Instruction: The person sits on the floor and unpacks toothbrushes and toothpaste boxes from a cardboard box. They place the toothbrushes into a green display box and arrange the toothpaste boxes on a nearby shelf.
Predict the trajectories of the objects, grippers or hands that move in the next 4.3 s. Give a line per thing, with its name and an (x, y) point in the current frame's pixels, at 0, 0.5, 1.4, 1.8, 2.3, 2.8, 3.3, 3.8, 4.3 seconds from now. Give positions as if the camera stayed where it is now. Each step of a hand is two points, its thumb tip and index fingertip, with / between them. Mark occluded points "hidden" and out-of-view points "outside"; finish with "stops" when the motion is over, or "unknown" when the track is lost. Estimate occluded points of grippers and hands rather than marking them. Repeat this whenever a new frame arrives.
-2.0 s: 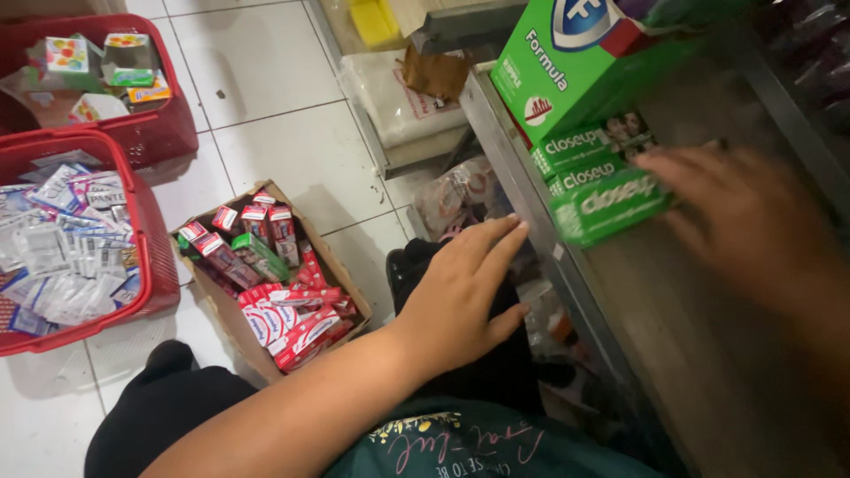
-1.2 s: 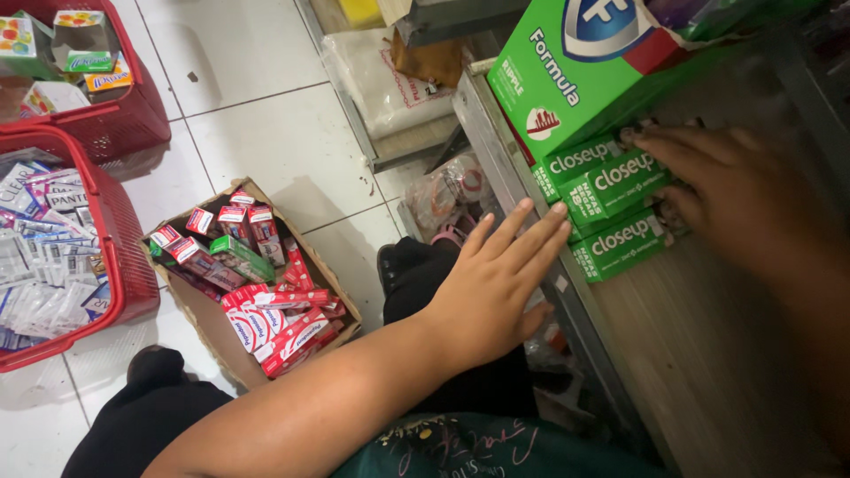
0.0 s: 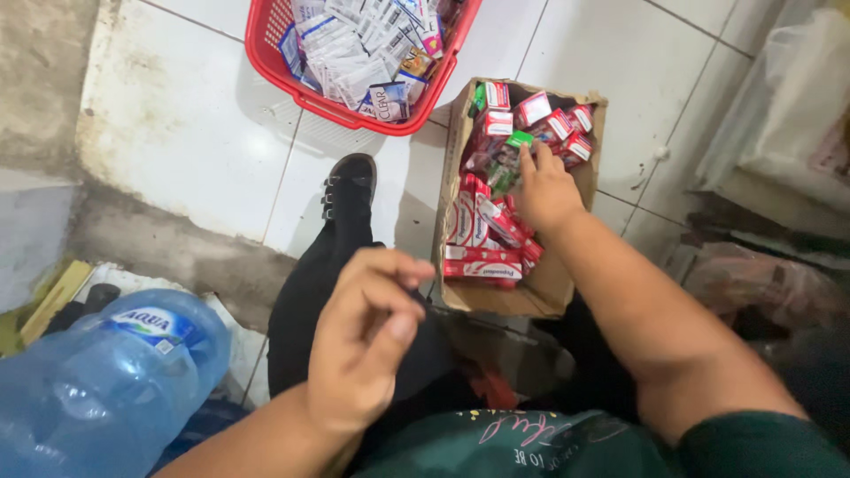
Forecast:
green Closeup toothpaste box: (507, 159) (531, 167) outside outside outside outside hidden hidden hidden
pink and green toothbrush pack: (479, 98) (479, 98) (479, 98) (479, 98) (479, 98) (479, 98) (479, 98) (474, 129) (460, 123)
left hand: (405, 317)/(411, 317) (432, 276)/(438, 271) outside outside outside outside (663, 431)/(684, 314) (397, 391)/(362, 290) (392, 360)/(371, 273)
right hand: (517, 194)/(525, 143) (546, 172)/(568, 156) outside outside outside outside (824, 434)/(827, 405) (478, 162)/(474, 124) (474, 140)/(468, 96)

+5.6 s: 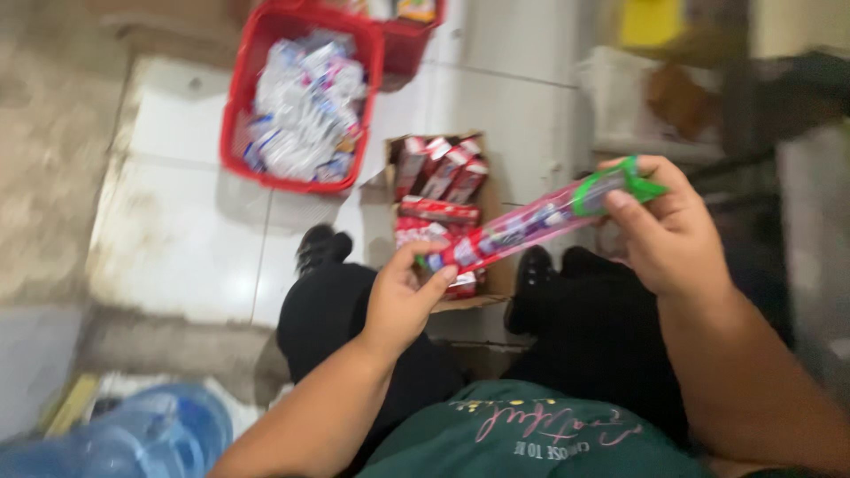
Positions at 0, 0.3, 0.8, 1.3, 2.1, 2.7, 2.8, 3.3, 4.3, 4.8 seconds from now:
pink and green toothbrush pack: (538, 219) (799, 270) hidden outside hidden hidden hidden hidden hidden hidden
red and white Pepsodent toothpaste box: (440, 211) (440, 211) (440, 211) (440, 211) (440, 211) (440, 211) (440, 211) (438, 194) (436, 198) (424, 209)
left hand: (451, 272)/(443, 245) (556, 313)/(549, 254) (557, 307)/(552, 255) (491, 275)/(478, 239) (447, 132)/(454, 114) (377, 166)/(363, 148) (372, 175)/(356, 152) (421, 175)/(408, 154) (293, 191)/(307, 176) (295, 184)/(311, 168)
right hand: (609, 198)/(606, 174) outside unknown

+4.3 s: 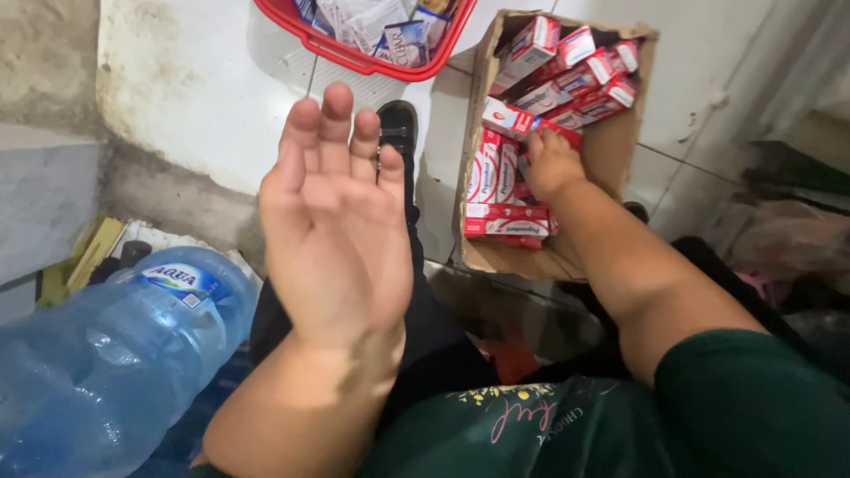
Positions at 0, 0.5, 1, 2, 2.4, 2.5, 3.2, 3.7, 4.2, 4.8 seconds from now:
red and white Pepsodent toothpaste box: (531, 126) (513, 135) (624, 193) outside outside outside outside stops
red and white Pepsodent toothpaste box: (598, 104) (598, 104) (598, 104) (598, 104) (598, 104) (598, 104) (598, 104) (598, 104) (583, 152) outside
left hand: (283, 153)/(314, 118) (294, 127)/(327, 98) (539, 161)/(532, 111) outside outside outside outside (412, 229)/(428, 186) (443, 227)/(460, 191) outside
right hand: (522, 166)/(529, 133) (522, 161)/(533, 136) (671, 245)/(598, 223) outside outside outside outside (630, 205)/(622, 167) (606, 162)/(613, 148) outside

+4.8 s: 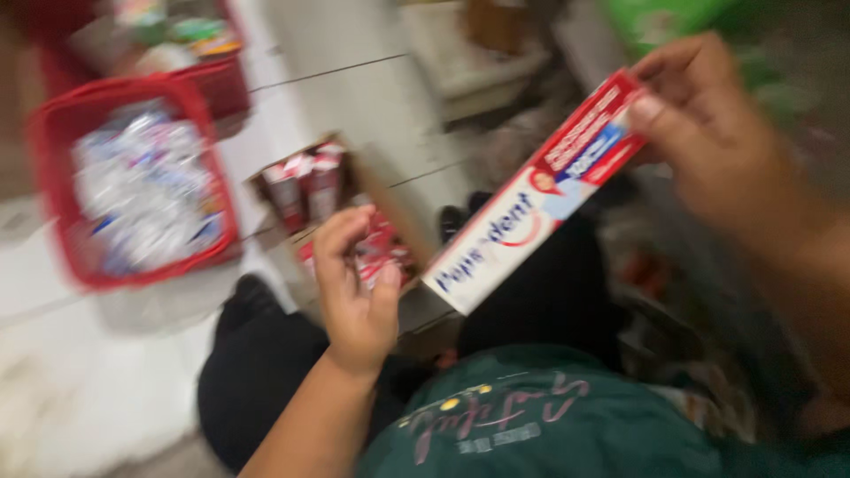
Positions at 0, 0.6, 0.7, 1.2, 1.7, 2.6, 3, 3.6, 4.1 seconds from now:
red and white Pepsodent toothpaste box: (538, 193) outside outside outside hidden hidden hidden outside outside
red and white Pepsodent toothpaste box: (325, 182) (325, 182) (325, 182) (325, 182) (325, 182) (345, 239) (520, 180) outside (839, 274)
left hand: (389, 264)/(364, 223) (762, 362)/outside (761, 357)/outside (750, 342)/(814, 271) (460, 371)/(456, 318) (392, 359)/(378, 320) (481, 337)/(459, 280) (745, 414)/(822, 341) (726, 408)/(791, 353)
right hand: (644, 110)/(643, 84) outside outside outside (464, 258)/(440, 224) (355, 222)/(360, 206) (636, 124)/(646, 100) outside outside

